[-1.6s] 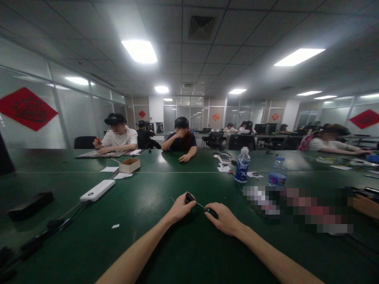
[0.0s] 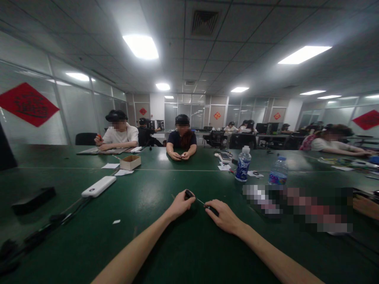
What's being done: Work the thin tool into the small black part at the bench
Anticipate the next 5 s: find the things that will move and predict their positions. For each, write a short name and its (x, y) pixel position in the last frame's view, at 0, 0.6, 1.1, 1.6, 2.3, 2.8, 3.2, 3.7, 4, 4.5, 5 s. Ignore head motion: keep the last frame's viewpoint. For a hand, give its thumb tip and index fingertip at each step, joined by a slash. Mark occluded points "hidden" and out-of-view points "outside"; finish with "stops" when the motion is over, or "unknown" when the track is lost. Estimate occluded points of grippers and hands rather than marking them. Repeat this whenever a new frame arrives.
left hand: (196, 197)/(195, 198) (196, 197)/(194, 197) (196, 198)/(194, 198) (196, 198)/(194, 198) (195, 198)/(194, 198) (195, 198)/(194, 198) (195, 199)/(194, 198) (195, 198)/(194, 198) (195, 198)/(194, 198) (196, 194)/(193, 196) (192, 188)/(194, 196)

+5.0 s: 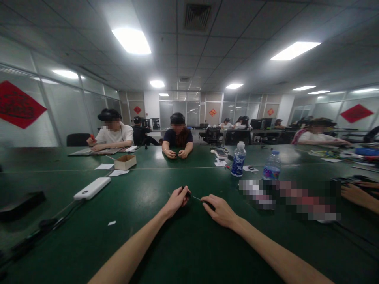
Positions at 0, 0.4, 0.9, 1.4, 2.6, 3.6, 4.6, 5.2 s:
thin screwdriver with black handle: (203, 201) (203, 201) (203, 203) (206, 194) (203, 204) stops
left hand: (189, 186)/(190, 193) (191, 188)/(191, 194) (194, 192)/(192, 199) (197, 196)/(193, 203) (193, 190)/(192, 201) (193, 190)/(192, 200) (192, 191)/(191, 199) (192, 195)/(191, 200)
right hand: (204, 204)/(200, 202) (205, 203)/(200, 201) (204, 206)/(200, 204) (207, 197)/(204, 198) (204, 207)/(200, 206) stops

